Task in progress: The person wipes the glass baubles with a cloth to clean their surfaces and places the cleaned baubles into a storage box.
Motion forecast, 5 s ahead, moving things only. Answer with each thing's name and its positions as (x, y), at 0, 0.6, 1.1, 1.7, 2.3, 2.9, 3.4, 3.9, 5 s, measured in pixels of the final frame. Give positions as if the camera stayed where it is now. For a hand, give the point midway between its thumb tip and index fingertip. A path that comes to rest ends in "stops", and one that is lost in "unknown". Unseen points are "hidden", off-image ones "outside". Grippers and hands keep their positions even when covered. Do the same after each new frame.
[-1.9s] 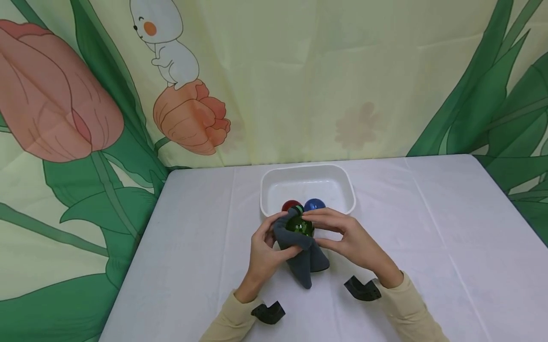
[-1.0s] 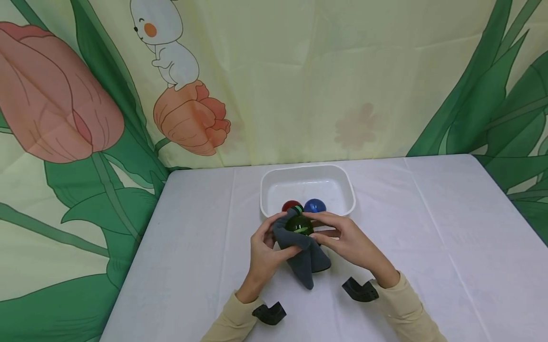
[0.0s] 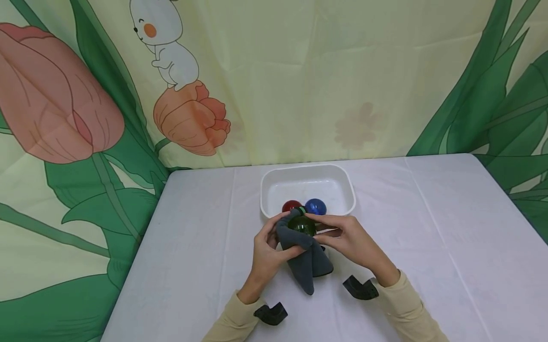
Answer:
green glass bauble: (302, 227) (299, 224) (301, 226) (298, 224) (298, 226) (302, 225) (302, 225) (306, 223) (331, 201)
dark gray cleaning cloth: (304, 254) (301, 251) (302, 252) (300, 249) (301, 251) (303, 252) (305, 252) (309, 248) (304, 239)
right hand: (313, 229) (311, 232) (312, 230) (310, 230) (310, 232) (313, 228) (308, 235) (317, 225) (336, 202)

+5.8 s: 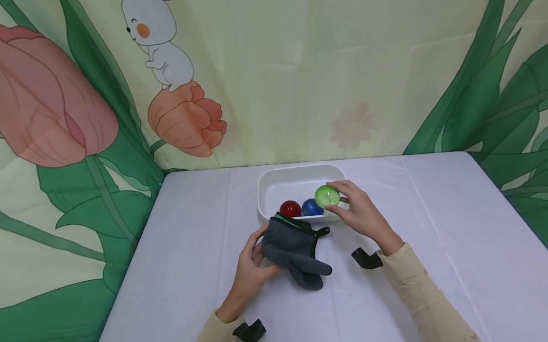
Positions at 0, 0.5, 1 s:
dark gray cleaning cloth: (294, 248) (287, 255) (283, 259)
left hand: (280, 244) (268, 252) (261, 261)

